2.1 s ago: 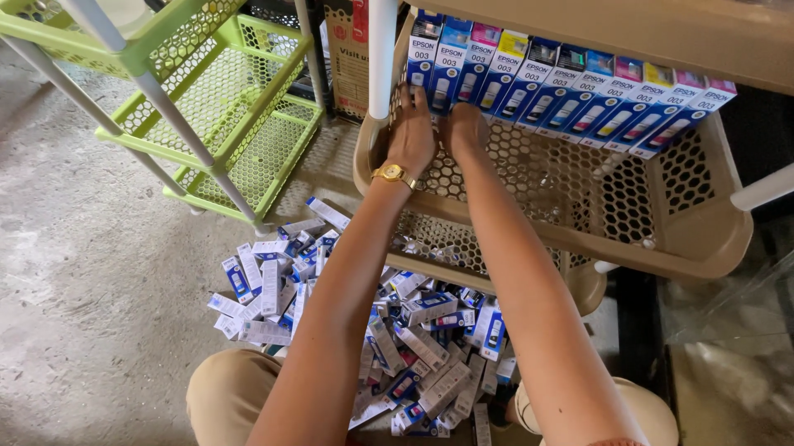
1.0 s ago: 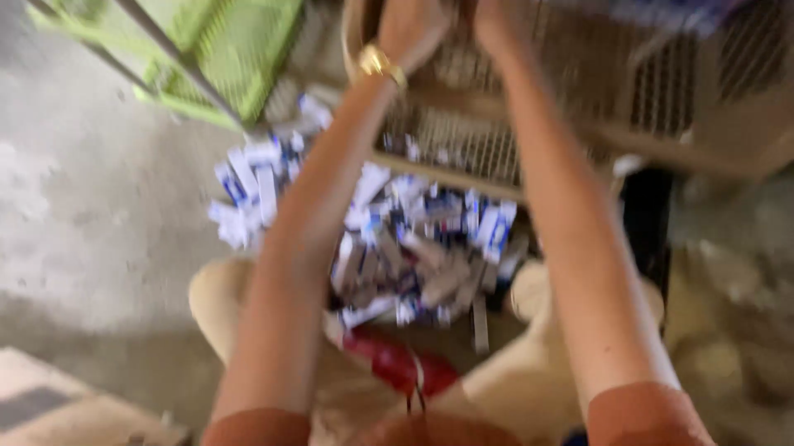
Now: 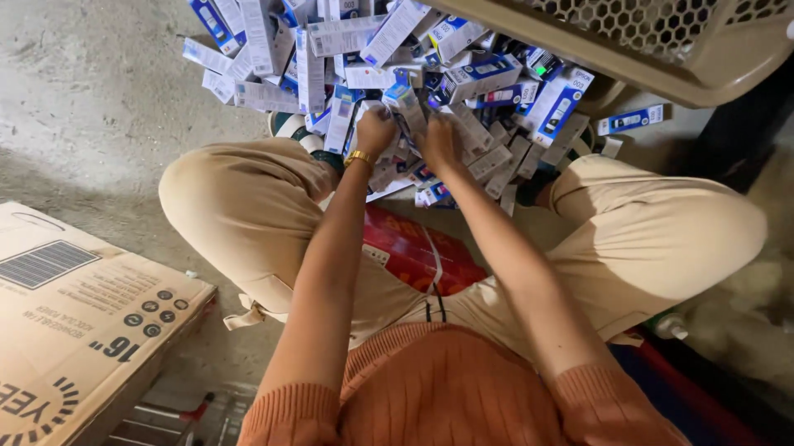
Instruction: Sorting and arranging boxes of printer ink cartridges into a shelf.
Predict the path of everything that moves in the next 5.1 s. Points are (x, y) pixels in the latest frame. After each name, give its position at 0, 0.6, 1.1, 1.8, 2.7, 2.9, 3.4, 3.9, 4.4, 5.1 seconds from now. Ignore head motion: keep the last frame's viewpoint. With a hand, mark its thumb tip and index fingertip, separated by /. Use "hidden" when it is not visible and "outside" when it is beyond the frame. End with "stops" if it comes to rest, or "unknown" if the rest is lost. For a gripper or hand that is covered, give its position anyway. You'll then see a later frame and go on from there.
cyan-topped Epson ink box: (406, 109) (402, 90) (482, 49) hidden hidden hidden hidden hidden hidden hidden
left hand: (391, 118)/(387, 116) (421, 103)/(399, 105) (495, 69)/(450, 4) outside outside outside outside outside outside outside
right hand: (413, 136)/(428, 125) (406, 132)/(427, 102) (456, 97)/(485, 42) outside outside outside outside outside outside outside

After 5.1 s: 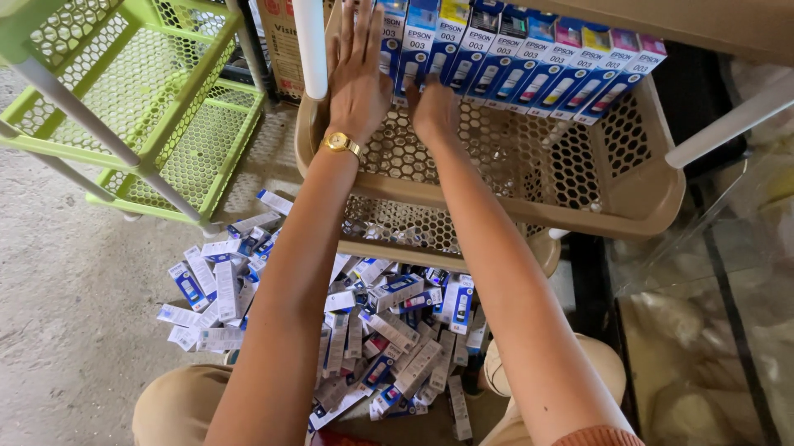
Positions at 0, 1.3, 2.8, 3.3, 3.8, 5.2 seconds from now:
cyan-topped Epson ink box: (414, 48) (416, 49) hidden hidden hidden (441, 53)
yellow-topped Epson ink box: (390, 328) (390, 328) (390, 328) (408, 321) (396, 330) (490, 60)
left hand: (378, 69)/(376, 5) (381, 70)/outside (414, 256)/(422, 248) (394, 341)/(394, 339) (391, 323)/(384, 325) (464, 131)/(450, 82)
right hand: (410, 80)/(422, 87) (408, 94)/(411, 91) (434, 268)/(428, 256) (422, 336)/(429, 313) (410, 351)/(421, 348) (471, 88)/(487, 70)

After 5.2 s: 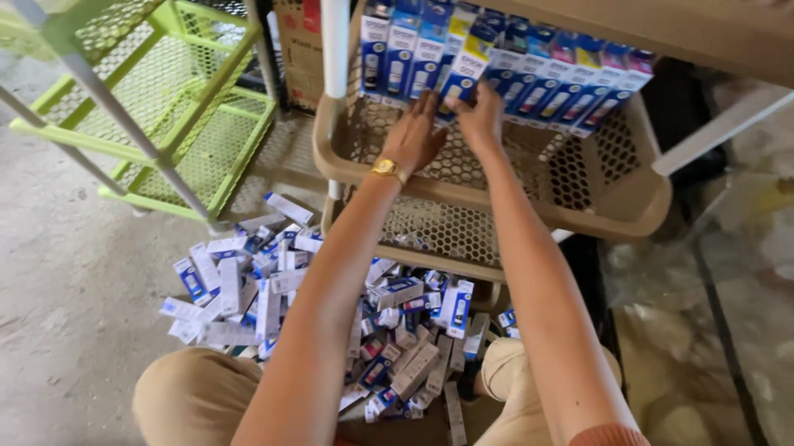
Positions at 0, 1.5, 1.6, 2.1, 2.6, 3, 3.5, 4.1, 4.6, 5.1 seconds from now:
left hand: (442, 131)/(431, 89) (436, 157)/(429, 108) (436, 161)/(429, 111) (438, 164)/(428, 113) (437, 167)/(427, 116) (435, 166)/(425, 122) (439, 167)/(429, 119) (440, 166)/(430, 128) (442, 165)/(429, 135) (441, 165)/(429, 140)
right hand: (449, 95)/(464, 81) (446, 100)/(473, 74) (445, 99)/(474, 75) (441, 105)/(458, 96) (441, 106)/(467, 81) (456, 121)/(494, 84) (461, 118)/(500, 83) (467, 97)/(481, 77) (465, 97)/(482, 78) (459, 94)/(473, 70)

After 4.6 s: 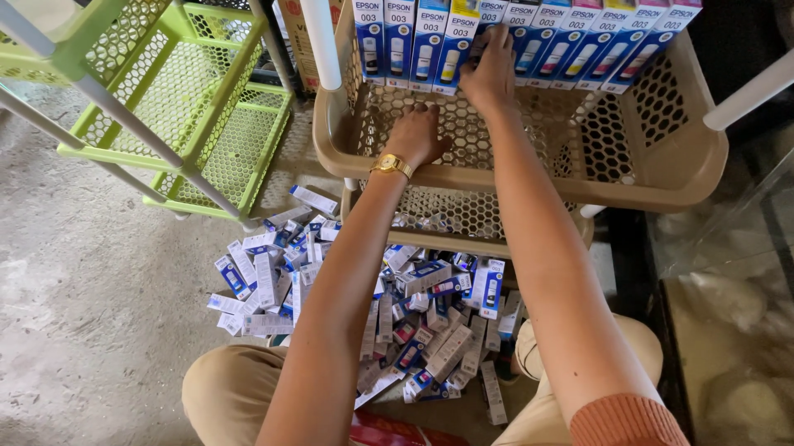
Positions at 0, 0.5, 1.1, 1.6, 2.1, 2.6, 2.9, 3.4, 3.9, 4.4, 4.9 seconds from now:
black-topped Epson ink box: (424, 276) (424, 276) (424, 276) (424, 276) (424, 276) (424, 276) (424, 276) (425, 288) (424, 297) (408, 297) (519, 89)
right hand: (469, 63)/(486, 38) (461, 60)/(475, 31) (453, 58)/(466, 40) stops

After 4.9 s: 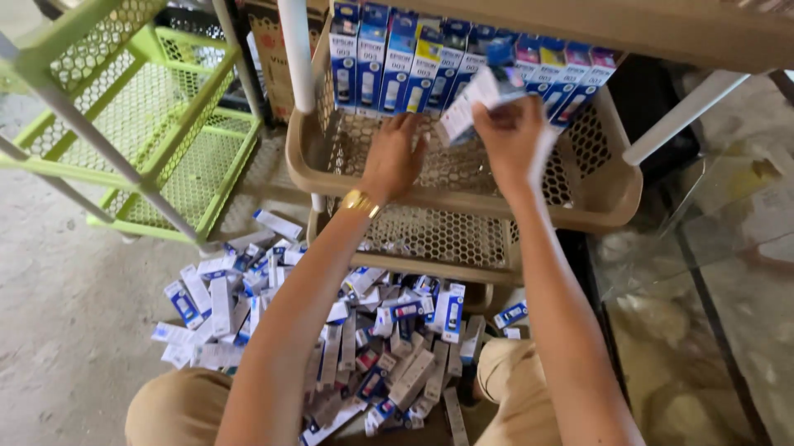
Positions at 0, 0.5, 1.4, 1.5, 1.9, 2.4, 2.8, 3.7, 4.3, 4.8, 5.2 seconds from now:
black-topped Epson ink box: (478, 102) (450, 81) (449, 81) (448, 80) (444, 91) hidden hidden hidden hidden (456, 75) (456, 75)
magenta-topped Epson ink box: (366, 361) (366, 361) (366, 361) (366, 361) (366, 361) (366, 361) (366, 361) (366, 331) (388, 295) (421, 244) (488, 92)
left hand: (420, 141)/(421, 117) (431, 145)/(429, 101) (429, 156)/(425, 104) (429, 155)/(425, 103) (423, 150)/(422, 104) unknown
right hand: (475, 110)/(497, 105) (438, 93)/(459, 95) (440, 109)/(457, 98) (440, 109)/(456, 101) (442, 124)/(454, 107) (449, 232)/(445, 226) (381, 295)/(375, 290) (369, 316)/(367, 321) (402, 282)/(397, 269) (414, 274)/(426, 249) (471, 110)/(487, 107)

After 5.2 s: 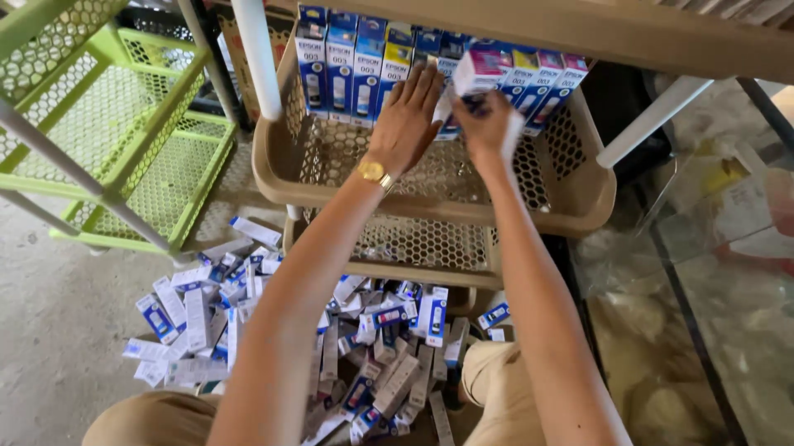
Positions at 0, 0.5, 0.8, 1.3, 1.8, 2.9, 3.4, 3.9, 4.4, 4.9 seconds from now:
magenta-topped Epson ink box: (471, 84) (457, 93) (455, 93) (454, 93) (454, 93) (455, 91) (450, 89) (448, 92) (444, 97) hidden
left hand: (436, 119)/(436, 71) (424, 111)/(441, 67) (423, 117)/(451, 73) (427, 116)/(450, 73) (422, 118)/(448, 75) (428, 115)/(450, 74) (422, 115)/(441, 73) (411, 110)/(418, 65) (401, 112)/(410, 67) (391, 115)/(396, 95)
right hand: (455, 104)/(471, 101) (449, 105)/(456, 111) (444, 120)/(457, 110) (438, 121)/(457, 111) (444, 116)/(456, 113) (442, 113)/(457, 110) (440, 112)/(455, 106) (439, 111)/(453, 112) (438, 113)/(451, 109) (436, 139)/(444, 132)

